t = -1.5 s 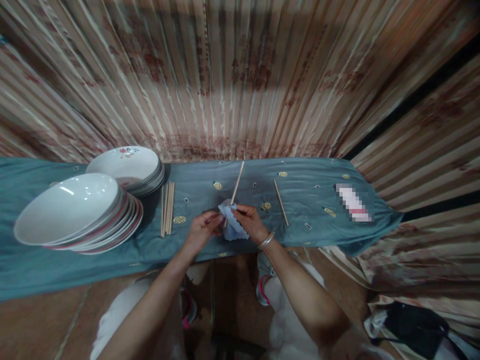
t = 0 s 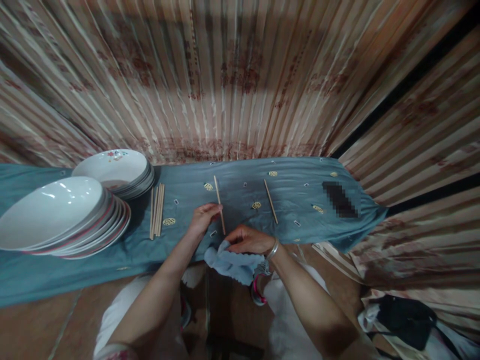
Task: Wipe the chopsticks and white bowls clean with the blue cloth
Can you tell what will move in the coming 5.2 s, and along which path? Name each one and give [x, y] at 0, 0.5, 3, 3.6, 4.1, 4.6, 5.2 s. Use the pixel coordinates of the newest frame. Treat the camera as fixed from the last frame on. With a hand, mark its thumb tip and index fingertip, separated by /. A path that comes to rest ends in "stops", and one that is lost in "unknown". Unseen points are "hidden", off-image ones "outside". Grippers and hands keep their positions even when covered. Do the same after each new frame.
blue cloth: [234, 264] [248, 264] [216, 214] [212, 218] [234, 201] [229, 207] [238, 199]
wooden chopstick: [220, 205] [261, 203] stops
wooden chopstick: [161, 210] [161, 210] [171, 202] [211, 201] [225, 218] [226, 207] [230, 207]
left hand: [225, 206]/[221, 210] [262, 207]/[261, 210] [169, 219]/[168, 222] [212, 220]/[211, 226] [223, 230]/[222, 238] [221, 227]/[223, 236] [220, 226]/[222, 232]
right hand: [224, 253]/[224, 258] [243, 249]/[234, 253] [219, 199]/[220, 207] [207, 212]/[205, 214] [240, 189]/[239, 193] [232, 195]/[231, 201] [244, 187]/[245, 192]

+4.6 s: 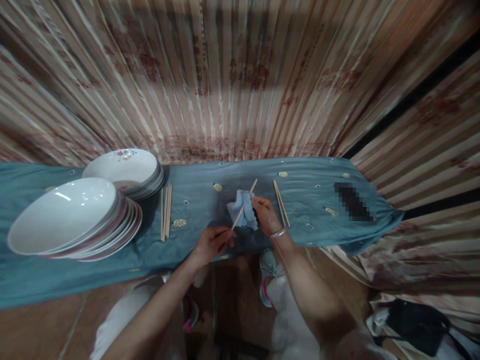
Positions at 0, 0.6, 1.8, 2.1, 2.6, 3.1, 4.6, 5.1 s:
blue cloth: [243, 210] [252, 201] [253, 202] [260, 200] [234, 221] [236, 236] [267, 267] [270, 262]
wooden chopstick: [241, 210] [245, 210] [248, 207] [249, 211] [242, 194] [230, 201] [269, 210] [281, 203]
left hand: [236, 231]/[236, 239] [235, 230]/[235, 235] [233, 225]/[232, 235] [236, 227]/[235, 237] [233, 220]/[233, 229] [226, 212]/[225, 212] [269, 211]/[266, 215] [280, 203]/[280, 207]
right hand: [247, 197]/[245, 203] [259, 189]/[259, 194] [259, 191]/[258, 197] [266, 187]/[266, 194] [232, 211]/[228, 216] [230, 221]/[226, 231] [260, 255]/[259, 260] [262, 248]/[259, 254]

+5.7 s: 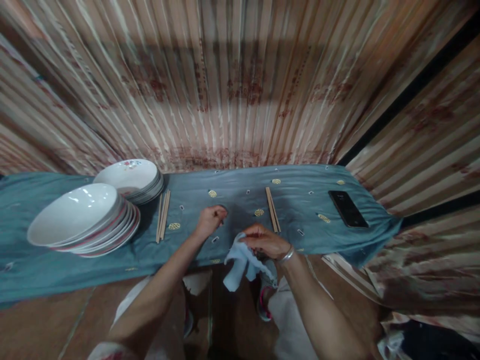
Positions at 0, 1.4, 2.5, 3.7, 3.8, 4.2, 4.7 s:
blue cloth: [242, 262] [217, 236] [237, 206] [228, 217] [226, 218] [239, 206] [229, 216]
wooden chopstick: [166, 215] [176, 209] [231, 226] [232, 204] [232, 204] [236, 213] [232, 206]
left hand: [226, 213]/[227, 216] [172, 225]/[171, 228] [230, 240]/[229, 249] [224, 228]/[226, 234] [224, 228]/[224, 231] [226, 232]/[227, 238] [224, 229]/[226, 235]
right hand: [239, 241]/[241, 249] [225, 216]/[228, 222] [244, 198]/[245, 201] [231, 210]/[231, 213] [228, 211]/[227, 214] [248, 198]/[250, 202] [231, 210]/[233, 213]

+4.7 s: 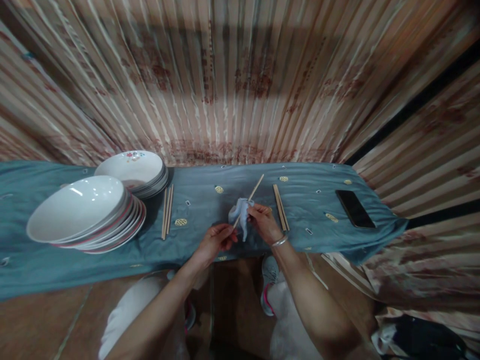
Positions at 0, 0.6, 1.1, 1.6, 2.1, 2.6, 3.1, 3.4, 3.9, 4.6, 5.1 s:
blue cloth: [240, 214] [235, 231] [231, 240] [245, 266] [251, 278] [257, 272] [253, 269] [250, 268] [238, 266] [223, 222] [236, 208]
wooden chopstick: [247, 204] [234, 198] [222, 206] [226, 211] [260, 210] [276, 205] stops
wooden chopstick: [170, 209] [170, 209] [170, 209] [170, 209] [170, 209] [170, 209] [170, 209] [170, 209] [173, 208] [227, 199] [236, 215]
left hand: [236, 227]/[236, 233] [225, 215]/[224, 214] [229, 218]/[227, 216] [229, 214]/[226, 215] [267, 218]/[261, 220] [280, 208]/[276, 210] [273, 212]/[272, 212] [205, 214]/[206, 212] [174, 222]/[173, 220] [220, 225]/[219, 224] [224, 232]/[225, 237]
right hand: [244, 208]/[244, 211] [235, 217]/[231, 223] [227, 228]/[226, 235] [234, 263]/[240, 266] [245, 268]/[246, 270] [252, 261]/[248, 266] [249, 258]/[249, 263] [245, 257]/[240, 261] [233, 253]/[230, 257] [226, 215]/[225, 218] [246, 197]/[244, 201]

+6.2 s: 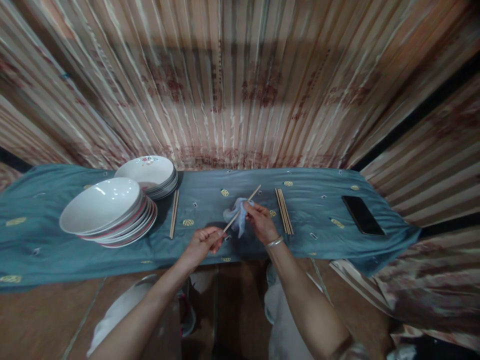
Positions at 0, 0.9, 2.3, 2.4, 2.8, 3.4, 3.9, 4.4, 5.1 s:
blue cloth: [237, 214] [236, 216] [229, 224] [228, 225] [231, 241] [237, 249] [260, 259] [270, 257] [268, 257]
wooden chopstick: [240, 210] [239, 210] [240, 198] [238, 199] [225, 204] [230, 207] [257, 213] [276, 210] [280, 212]
left hand: [225, 231]/[226, 238] [224, 230]/[225, 240] [228, 226]/[227, 235] [229, 226]/[228, 236] [227, 218]/[225, 218] [234, 214]/[233, 215] [261, 219]/[258, 224] [274, 215]/[275, 221] [267, 218]/[268, 220]
right hand: [244, 204]/[242, 208] [239, 207]/[239, 212] [228, 216]/[227, 223] [228, 218]/[227, 225] [225, 230]/[226, 238] [232, 238]/[238, 248] [259, 247]/[262, 255] [266, 243]/[264, 250] [265, 243]/[263, 249]

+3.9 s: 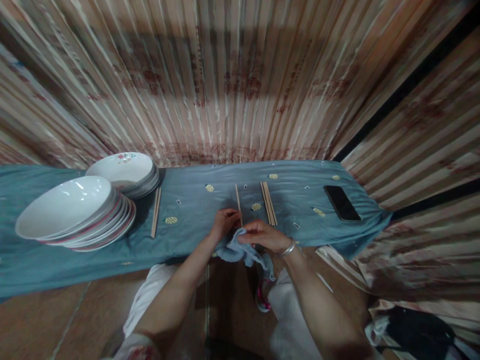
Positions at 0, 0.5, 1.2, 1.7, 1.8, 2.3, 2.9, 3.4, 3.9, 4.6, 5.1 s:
blue cloth: [240, 252] [248, 249] [247, 250] [234, 248] [234, 248] [233, 248] [214, 224] [229, 208] [224, 212] [231, 205] [226, 211]
wooden chopstick: [239, 207] [259, 204] [263, 205] stops
wooden chopstick: [157, 212] [157, 212] [157, 212] [157, 212] [155, 208] [162, 211] [216, 208] [220, 218] [221, 212] [226, 211] [224, 208]
left hand: [245, 213]/[242, 219] [258, 209]/[260, 214] [251, 211]/[252, 214] [172, 217]/[175, 210] [162, 221]/[163, 212] [161, 225]/[162, 221] [214, 228]/[215, 232] [214, 239]/[215, 237] [210, 233]/[213, 239] stops
right hand: [238, 240]/[243, 248] [244, 236]/[244, 243] [243, 236]/[244, 243] [231, 235]/[232, 241] [230, 235]/[231, 241] [229, 233]/[231, 239] [215, 216]/[214, 220] [236, 197]/[237, 201] [228, 203]/[229, 208] [237, 195]/[237, 200] [231, 201]/[232, 205]

